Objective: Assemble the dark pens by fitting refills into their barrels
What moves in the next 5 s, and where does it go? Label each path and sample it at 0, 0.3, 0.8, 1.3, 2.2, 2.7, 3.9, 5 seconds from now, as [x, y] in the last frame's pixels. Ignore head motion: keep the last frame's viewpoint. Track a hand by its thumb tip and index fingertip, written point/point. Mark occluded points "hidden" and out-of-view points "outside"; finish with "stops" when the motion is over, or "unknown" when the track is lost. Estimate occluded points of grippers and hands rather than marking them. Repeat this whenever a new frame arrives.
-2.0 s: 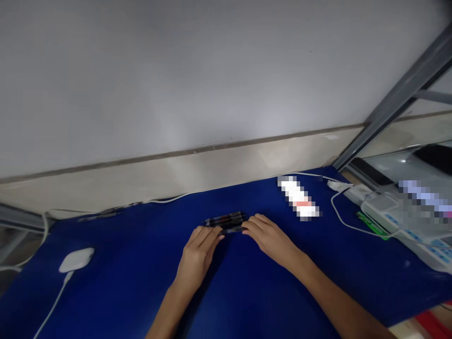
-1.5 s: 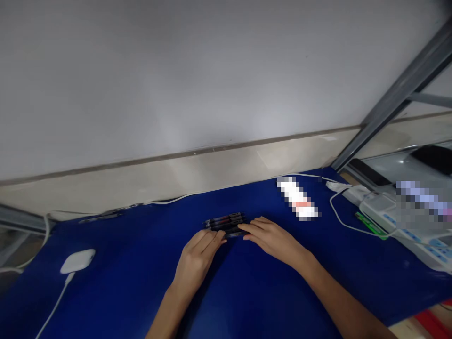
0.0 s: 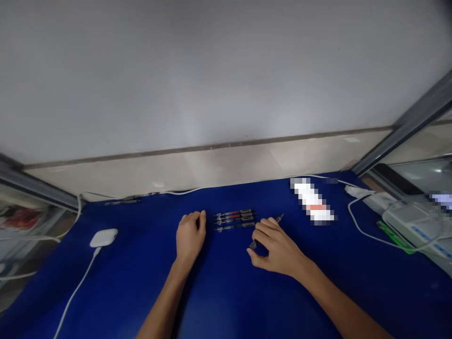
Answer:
dark gel pen: [267, 231] [265, 234] [263, 236] [257, 238] [217, 224] [186, 227] [195, 223] [195, 223]
dark gel pen: [235, 227] [235, 227] [235, 227] [235, 227] [235, 227] [234, 231] [243, 237] [244, 233]
left hand: [204, 213]/[204, 224] [204, 213]/[203, 224] [222, 226]/[216, 239] [249, 255]/[243, 265] [223, 228]/[213, 244] [187, 213]/[179, 224] [239, 238]/[238, 242] [238, 236]/[241, 236]
right hand: [251, 247]/[256, 247] [250, 250]/[255, 250] [247, 256]/[252, 254] [248, 261]/[254, 259] [251, 232]/[244, 219] [251, 234]/[247, 228] [247, 240]/[247, 247] [248, 234]/[244, 229]

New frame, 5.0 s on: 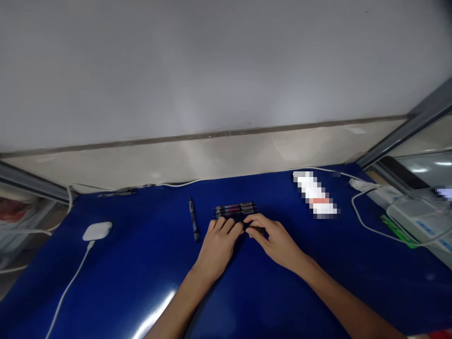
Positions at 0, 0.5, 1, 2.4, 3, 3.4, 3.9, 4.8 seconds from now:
dark gel pen: [244, 228] [243, 228] [241, 226] [225, 221] [228, 220] [228, 222] [232, 223] [220, 219]
left hand: [239, 231]/[242, 230] [240, 230]/[236, 231] [241, 230]/[237, 233] [231, 222]/[223, 228] [229, 223]/[228, 224] [229, 223]/[229, 226] [234, 227]/[232, 228] [229, 221]/[228, 223]
right hand: [249, 229]/[245, 223] [249, 230]/[247, 224] [251, 227]/[250, 230] [265, 208]/[260, 212] [259, 216]/[257, 219] [258, 216]/[256, 220] [252, 225]/[252, 228] [278, 199]/[271, 207]

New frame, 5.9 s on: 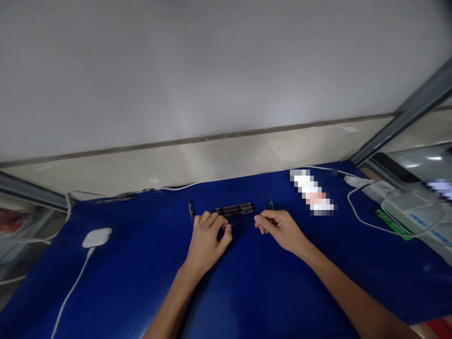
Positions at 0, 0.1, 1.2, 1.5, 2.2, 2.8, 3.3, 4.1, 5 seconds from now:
dark gel pen: [226, 225] [226, 225] [234, 225] [226, 218] [228, 217] [240, 227] [242, 227] stops
dark pen grip section: [271, 205] [271, 205] [271, 205] [272, 206] [262, 212] hidden hidden hidden hidden
left hand: [229, 225]/[228, 229] [229, 225]/[228, 228] [238, 228]/[234, 231] [228, 221]/[227, 222] [228, 221]/[227, 222] [240, 230]/[241, 225] [239, 230]/[244, 223] [242, 232]/[245, 225] [243, 233]/[244, 227]
right hand: [256, 217]/[258, 230] [256, 218]/[257, 228] [251, 223]/[253, 234] [267, 206]/[277, 207] [261, 212]/[260, 210] [249, 225]/[247, 224] [248, 229]/[247, 227] [250, 226]/[251, 236] [249, 227]/[251, 238]

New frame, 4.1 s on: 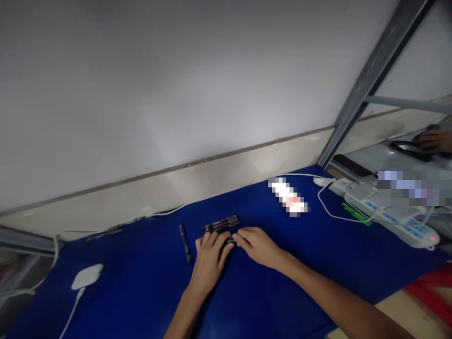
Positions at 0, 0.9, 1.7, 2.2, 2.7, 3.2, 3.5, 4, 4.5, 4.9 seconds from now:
dark gel pen: [185, 242] [185, 242] [185, 242] [185, 242] [185, 242] [177, 241] stops
dark gel pen: [232, 240] [231, 241] [227, 232] [250, 230] [250, 231] [249, 232] [248, 234] [246, 237] [241, 244] [219, 254]
left hand: [228, 243]/[232, 236] [230, 243]/[232, 239] [221, 242]/[224, 234] [223, 242]/[221, 245] [198, 230]/[195, 241] [183, 236]/[178, 247] [179, 234]/[173, 246] [211, 237]/[208, 246] [231, 249]/[230, 264] [224, 251]/[217, 264]
right hand: [234, 236]/[237, 245] [235, 237]/[238, 247] [239, 232]/[233, 230] [233, 247]/[240, 245] [236, 248]/[241, 248] [235, 251]/[240, 252] [233, 255]/[239, 254] [233, 259]/[239, 258] [230, 271]/[222, 240] [228, 280]/[219, 241]

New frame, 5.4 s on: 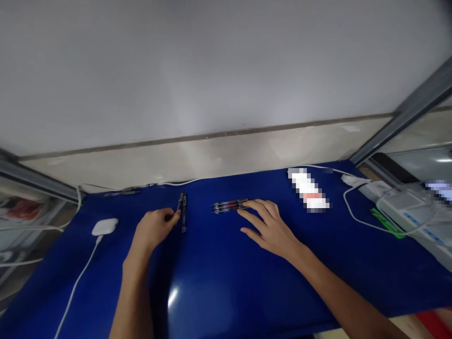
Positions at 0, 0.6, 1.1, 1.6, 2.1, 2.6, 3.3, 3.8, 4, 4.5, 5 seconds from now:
dark gel pen: [232, 209] [232, 209] [232, 209] [232, 222] [241, 222] [239, 224] [236, 221] [236, 221] [235, 220] [234, 220] [220, 219]
left hand: [179, 213]/[171, 225] [188, 213]/[179, 222] [187, 213]/[179, 225] [203, 208]/[199, 210] [231, 227]/[239, 219] [237, 226]/[237, 232] [233, 224]/[235, 222] [234, 224]/[235, 222] [232, 223]/[234, 221] [234, 224]/[234, 224] [223, 216]/[223, 222]
right hand: [244, 228]/[238, 212] [247, 220]/[241, 210] [247, 219]/[240, 207] [247, 221]/[244, 218] [244, 226]/[242, 227] [245, 227]/[239, 223] [242, 226]/[242, 218] [245, 222]/[243, 199] [243, 224]/[243, 198] [243, 219]/[239, 207] [255, 208]/[252, 206]

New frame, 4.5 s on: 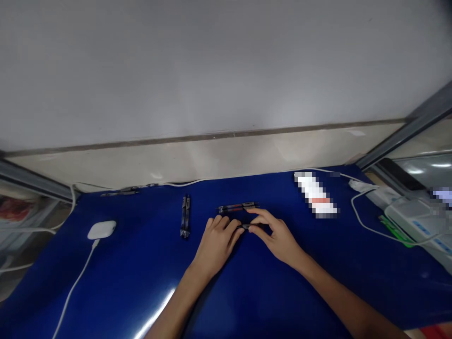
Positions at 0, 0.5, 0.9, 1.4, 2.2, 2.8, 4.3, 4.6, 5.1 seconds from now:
dark gel pen: [241, 226] [226, 223] [221, 220] [227, 224] [228, 224] [229, 225] [232, 219] [234, 220] [239, 223]
dark pen grip section: hidden [264, 215] [275, 202] [271, 206] [271, 206] [271, 206] [278, 212] [273, 217] [265, 224]
left hand: [242, 230]/[240, 229] [230, 222]/[230, 228] [226, 218]/[224, 226] [236, 225]/[229, 229] [232, 224]/[232, 228] [232, 224]/[232, 228] [233, 223]/[235, 221] [234, 224]/[236, 222] [239, 228]/[240, 225]
right hand: [252, 226]/[247, 212] [265, 214]/[260, 211] [271, 204]/[271, 199] [260, 217]/[257, 227] [259, 219]/[260, 227] [258, 220]/[257, 222] [270, 211]/[268, 208] [265, 217]/[260, 214] [257, 225]/[254, 222]

